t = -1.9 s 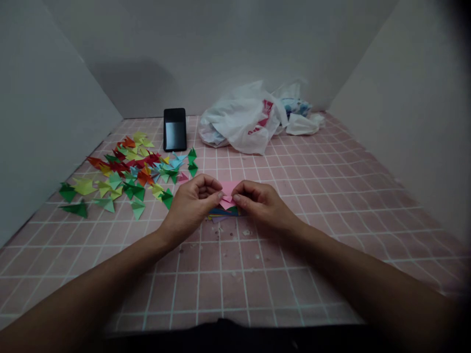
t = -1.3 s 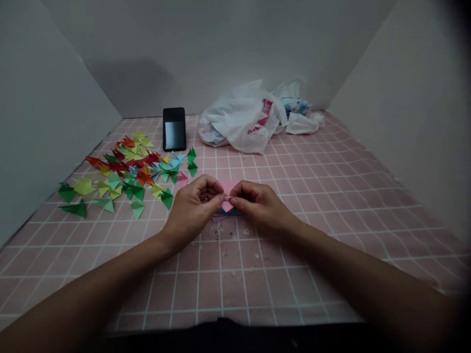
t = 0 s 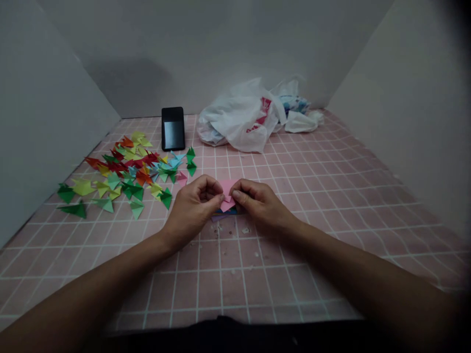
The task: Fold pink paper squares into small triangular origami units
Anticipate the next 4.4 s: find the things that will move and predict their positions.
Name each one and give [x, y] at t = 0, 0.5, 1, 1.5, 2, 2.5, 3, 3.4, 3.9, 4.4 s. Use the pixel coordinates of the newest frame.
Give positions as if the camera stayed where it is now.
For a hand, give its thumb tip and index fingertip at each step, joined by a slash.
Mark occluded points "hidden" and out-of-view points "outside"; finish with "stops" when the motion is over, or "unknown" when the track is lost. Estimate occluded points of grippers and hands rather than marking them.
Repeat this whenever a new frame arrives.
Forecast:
folded pink paper: [227, 203] [227, 206] [228, 207] [226, 202] [226, 201] [227, 202] [223, 194] [224, 198] [225, 197] [230, 193]
left hand: [225, 196]/[221, 195] [227, 197]/[222, 194] [227, 200]/[224, 198] [222, 189]/[221, 188] [225, 200]/[220, 186] [227, 194]/[220, 189] [220, 187]/[213, 185] [224, 192]/[216, 190] [226, 193]/[219, 192] [231, 195]/[222, 192]

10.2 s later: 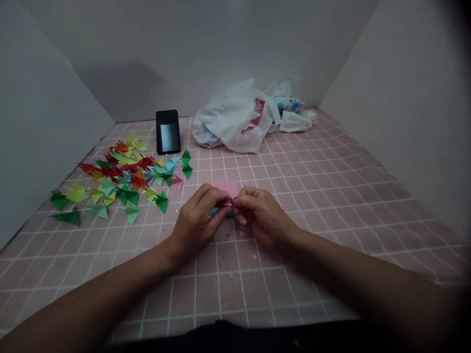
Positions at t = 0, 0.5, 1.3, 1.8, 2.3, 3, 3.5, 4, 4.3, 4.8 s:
folded pink paper: [229, 203] [230, 198] [226, 197] [225, 199] [220, 193] stops
left hand: [227, 205]/[229, 204] [222, 199]/[223, 202] [220, 198]/[219, 199] [219, 197]/[214, 187] [224, 199]/[222, 201] [222, 200]/[224, 201] [222, 201]/[224, 203] [223, 202]/[226, 201] [222, 201]/[224, 201] [222, 201]/[222, 196]
right hand: [232, 203]/[242, 207] [231, 193]/[238, 198] [231, 191]/[230, 199] [229, 196]/[233, 203] [231, 195]/[229, 198] [232, 197]/[225, 204] [232, 197]/[227, 204] [234, 199]/[228, 210] [232, 197]/[234, 206] [231, 201]/[228, 201]

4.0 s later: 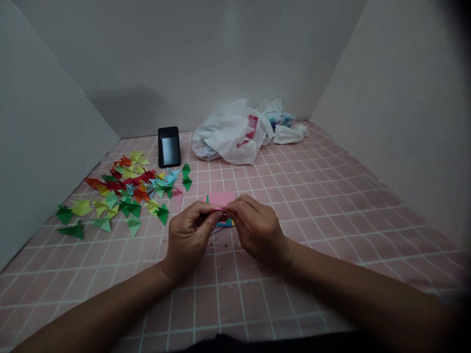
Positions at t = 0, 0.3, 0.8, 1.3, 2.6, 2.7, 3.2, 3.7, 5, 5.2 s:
left hand: [221, 213]/[223, 212] [220, 212]/[221, 213] [220, 212]/[219, 208] [219, 213]/[220, 209] [216, 210]/[220, 210] [217, 208]/[220, 210] [213, 201]/[210, 200] [219, 209]/[220, 211] [226, 213]/[225, 216] [222, 209]/[222, 212]
right hand: [230, 211]/[225, 221] [228, 209]/[230, 217] [227, 212]/[225, 213] [223, 213]/[225, 215] [228, 207]/[232, 216] stops

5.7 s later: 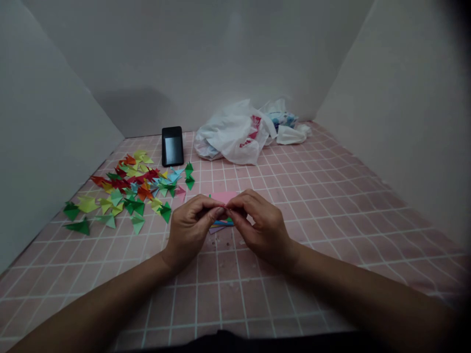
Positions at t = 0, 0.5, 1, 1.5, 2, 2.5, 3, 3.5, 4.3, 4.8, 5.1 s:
left hand: [222, 208]/[223, 210] [222, 209]/[224, 211] [224, 211]/[226, 212] [223, 210]/[224, 211] [224, 212]/[226, 213] [223, 210]/[223, 211] [216, 201]/[215, 203] [223, 209]/[223, 208] [227, 211]/[221, 211] stops

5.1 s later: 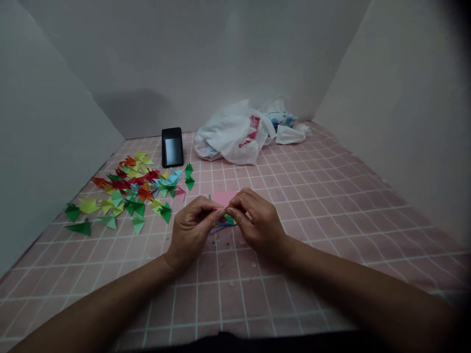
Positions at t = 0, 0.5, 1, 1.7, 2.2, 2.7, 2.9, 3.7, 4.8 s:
right hand: [229, 207]/[232, 217] [230, 207]/[232, 216] [232, 208]/[229, 219] [226, 214]/[226, 219] [228, 207]/[227, 197] [223, 208]/[232, 210] [226, 206]/[232, 208] [228, 205]/[230, 216] [230, 205]/[230, 209]

